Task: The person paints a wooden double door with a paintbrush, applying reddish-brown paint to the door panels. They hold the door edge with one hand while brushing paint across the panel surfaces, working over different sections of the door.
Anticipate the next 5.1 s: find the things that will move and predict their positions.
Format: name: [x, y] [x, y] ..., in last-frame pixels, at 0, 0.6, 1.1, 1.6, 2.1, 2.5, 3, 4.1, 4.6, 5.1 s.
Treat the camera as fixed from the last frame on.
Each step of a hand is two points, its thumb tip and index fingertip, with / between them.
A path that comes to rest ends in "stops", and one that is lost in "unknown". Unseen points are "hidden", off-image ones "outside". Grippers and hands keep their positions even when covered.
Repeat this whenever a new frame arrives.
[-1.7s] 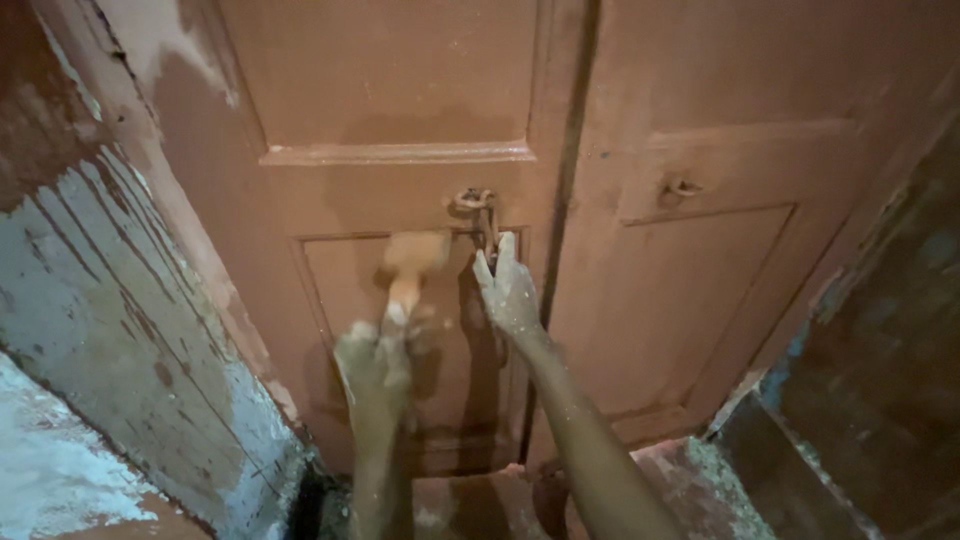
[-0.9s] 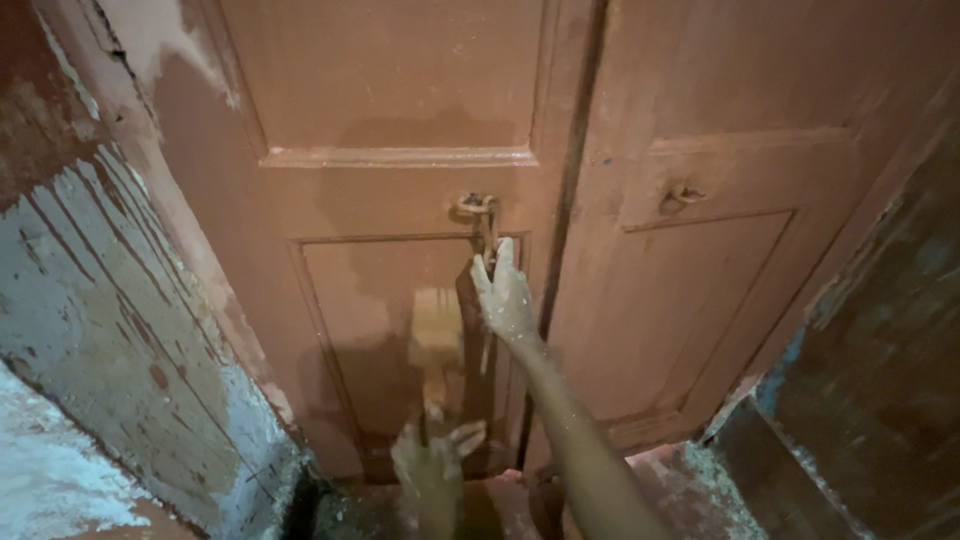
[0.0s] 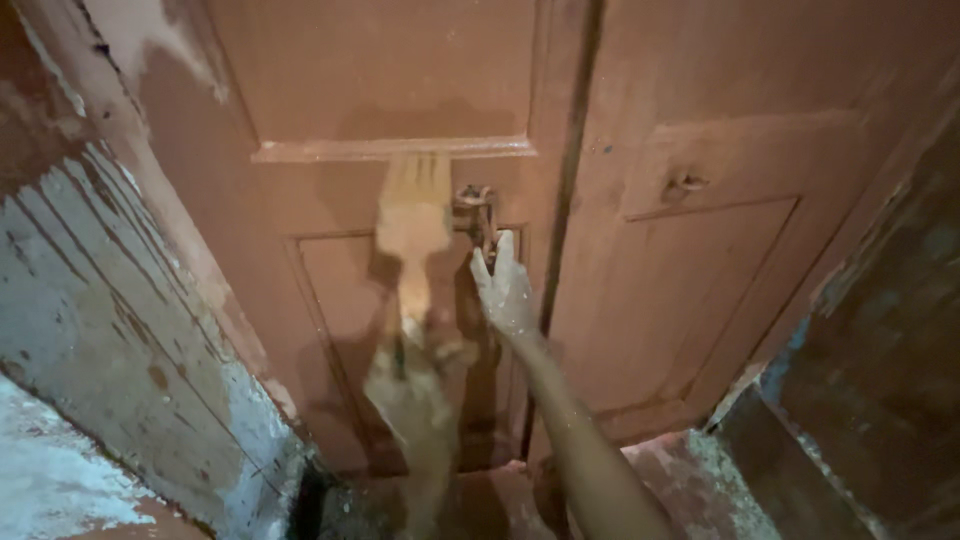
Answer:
wide paintbrush: [413, 249] [430, 310] [408, 220] [444, 366] [407, 178] [422, 257] [384, 258] [391, 259] [392, 243] [437, 311]
reddish-brown wooden door leaf with chain latch: [402, 195] [402, 195] [402, 195] [402, 195] [402, 195] [400, 187] [398, 174] [397, 165] stops
left hand: [424, 333]/[414, 308] [424, 354]/[431, 346] [409, 304]/[396, 270] [441, 405]/[459, 405] [425, 294]/[419, 265] [440, 356]/[422, 313] [375, 339]/[375, 333] [369, 302]/[376, 309] [398, 338]/[388, 311] [455, 379]/[454, 381]
right hand: [477, 254]/[492, 249] [476, 251]/[492, 243] [475, 253]/[492, 244] [479, 253]/[497, 241] [497, 237]/[485, 248] [470, 243]/[500, 221] [461, 225]/[491, 207] [467, 217]/[499, 193] [467, 216]/[500, 188] [470, 214]/[504, 186]

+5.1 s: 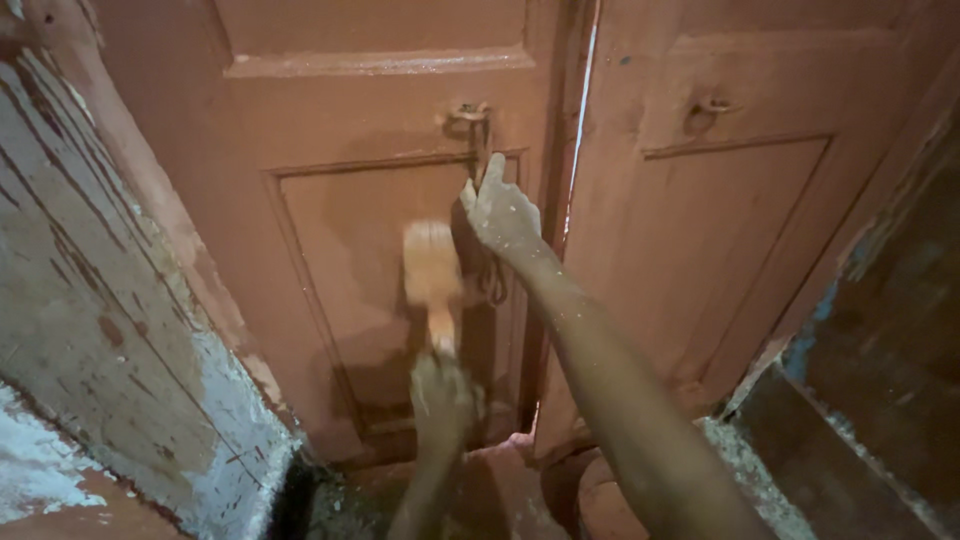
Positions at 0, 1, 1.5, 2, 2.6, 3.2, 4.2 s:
wide paintbrush: [435, 291] [381, 173] [408, 378] [357, 269] [468, 276] [307, 296] [313, 287]
reddish-brown wooden door leaf with chain latch: [390, 117] [389, 119] [391, 136] stops
left hand: [454, 363]/[453, 365] [402, 245]/[407, 241] [412, 372]/[425, 373] [355, 353]/[376, 334] [453, 354]/[457, 346] [368, 343]/[356, 336] [313, 340]/[326, 349]
right hand: [469, 186]/[505, 158] [470, 188]/[506, 163] [467, 210]/[505, 183] [474, 242]/[512, 194] stops

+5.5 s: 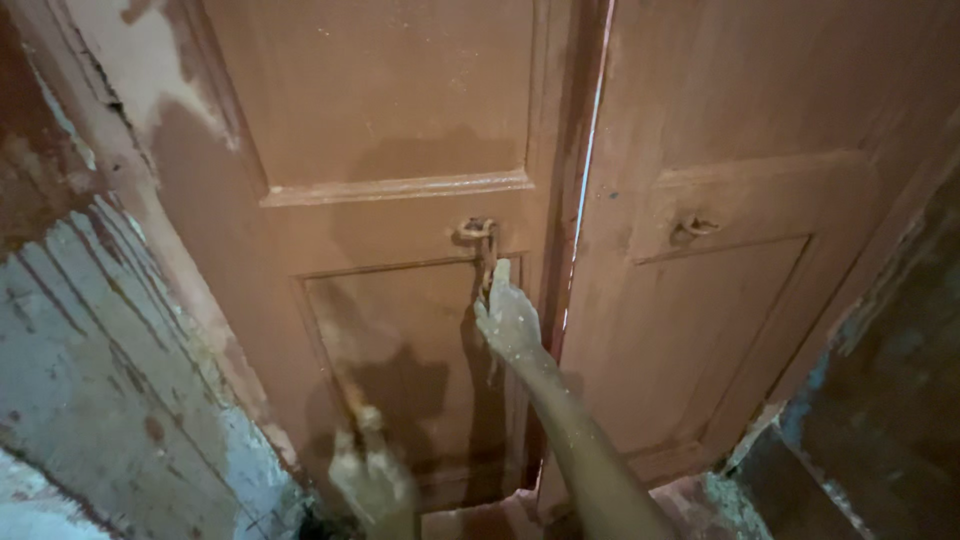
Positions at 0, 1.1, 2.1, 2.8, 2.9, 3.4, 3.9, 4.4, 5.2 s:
wide paintbrush: [345, 378] [409, 328] [433, 360] [438, 365] [445, 386] [423, 297] [427, 320] [424, 311] [437, 346]
left hand: [368, 410]/[345, 388] [430, 412]/[417, 397] [467, 408]/[439, 373] [475, 439]/[446, 396] [477, 454]/[450, 413] [440, 364]/[431, 341] [461, 416]/[436, 373] [447, 391]/[419, 337] [468, 402]/[452, 374]

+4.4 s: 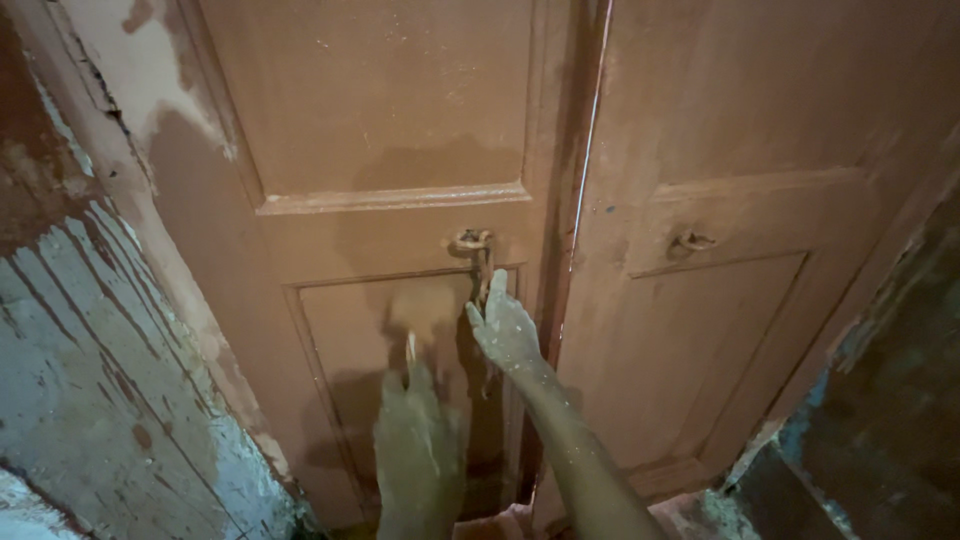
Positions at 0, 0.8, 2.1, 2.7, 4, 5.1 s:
wide paintbrush: [420, 321] [433, 357] [371, 371] [482, 331] [448, 302] [436, 244]
left hand: [441, 403]/[414, 347] [463, 414]/[447, 385] [377, 450]/[371, 415] [420, 322]/[375, 231] [400, 301]/[377, 176] [393, 296]/[377, 178]
right hand: [470, 305]/[508, 271] [470, 305]/[508, 270] [477, 344]/[526, 319] [481, 397]/[481, 396] [443, 298]/[464, 328] [459, 285]/[465, 311]

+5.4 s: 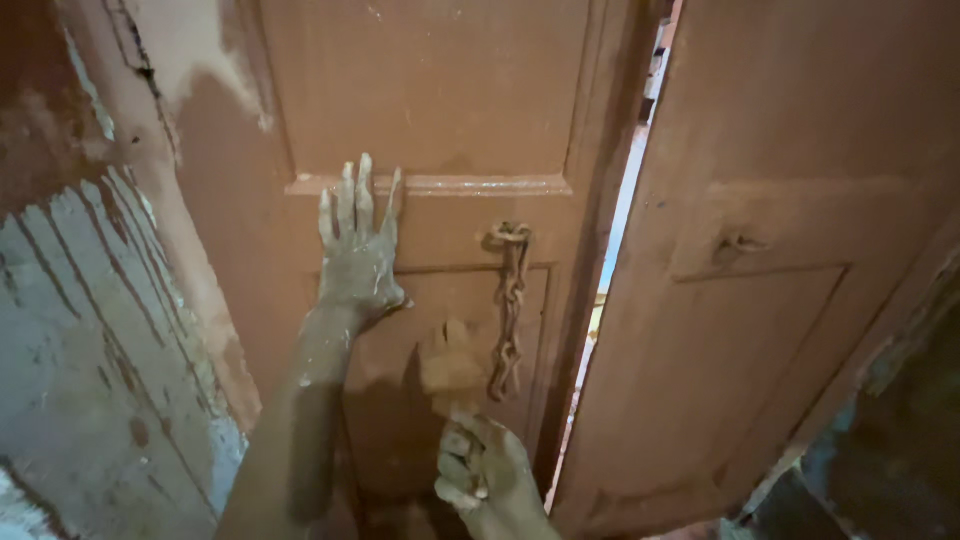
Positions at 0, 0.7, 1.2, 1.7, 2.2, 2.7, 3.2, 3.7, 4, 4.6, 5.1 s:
wide paintbrush: [454, 384] [467, 301] [468, 236] [462, 258] [414, 201] [387, 238] [414, 199] [451, 227] [461, 361] [451, 250] [456, 293]
left hand: [413, 304]/[394, 173] [416, 303]/[404, 168] [409, 298]/[406, 174] [403, 294]/[404, 187] [411, 302]/[398, 191] [420, 278]/[397, 185] [412, 292]/[390, 212] [418, 306]/[402, 177] [419, 314]/[400, 176] [409, 298]/[398, 176] [414, 306]/[397, 178]
right hand: [471, 415]/[457, 422] [484, 355]/[480, 371] [475, 261]/[490, 284] [463, 332]/[492, 310] [442, 271]/[460, 254] [427, 302]/[443, 274] [429, 276]/[450, 255] [448, 300]/[456, 292] [464, 403]/[465, 441] [466, 307]/[434, 311] [467, 312]/[455, 351]

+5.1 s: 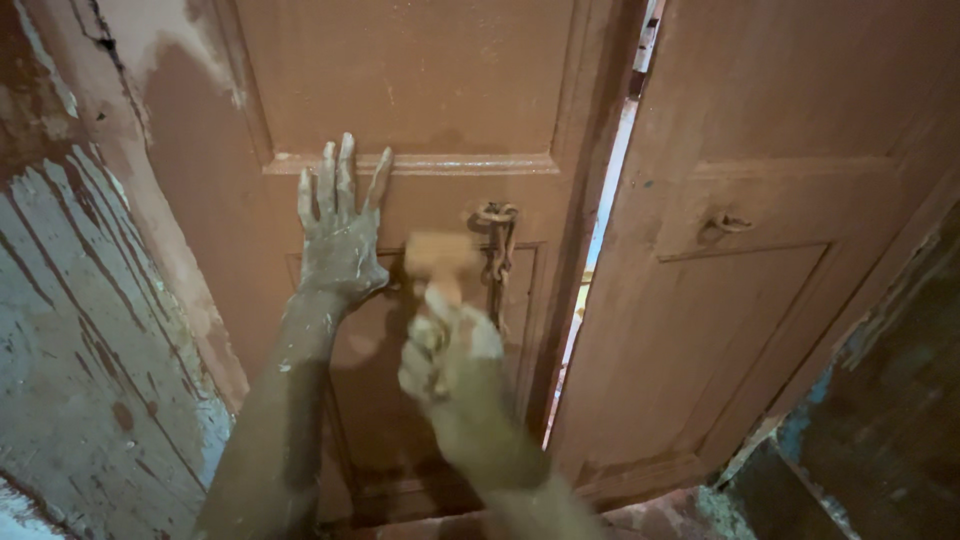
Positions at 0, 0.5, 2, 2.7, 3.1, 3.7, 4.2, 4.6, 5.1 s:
wide paintbrush: [442, 273] [448, 328] [419, 202] [438, 226] [433, 346] [439, 306] [444, 216] [452, 348] [457, 226]
left hand: [401, 286]/[382, 155] [404, 291]/[383, 154] [390, 245]/[383, 174] [395, 277]/[382, 160] [407, 295]/[381, 158] [404, 289]/[380, 155] [398, 287]/[383, 158] [407, 291]/[384, 156] [397, 285]/[385, 156]
right hand: [454, 292]/[442, 331] [446, 372]/[441, 399] [414, 255]/[409, 278] [437, 293]/[428, 317] [429, 372]/[432, 393] [443, 358]/[438, 385] [449, 270]/[449, 294] [450, 381]/[442, 388] [478, 281]/[478, 308]

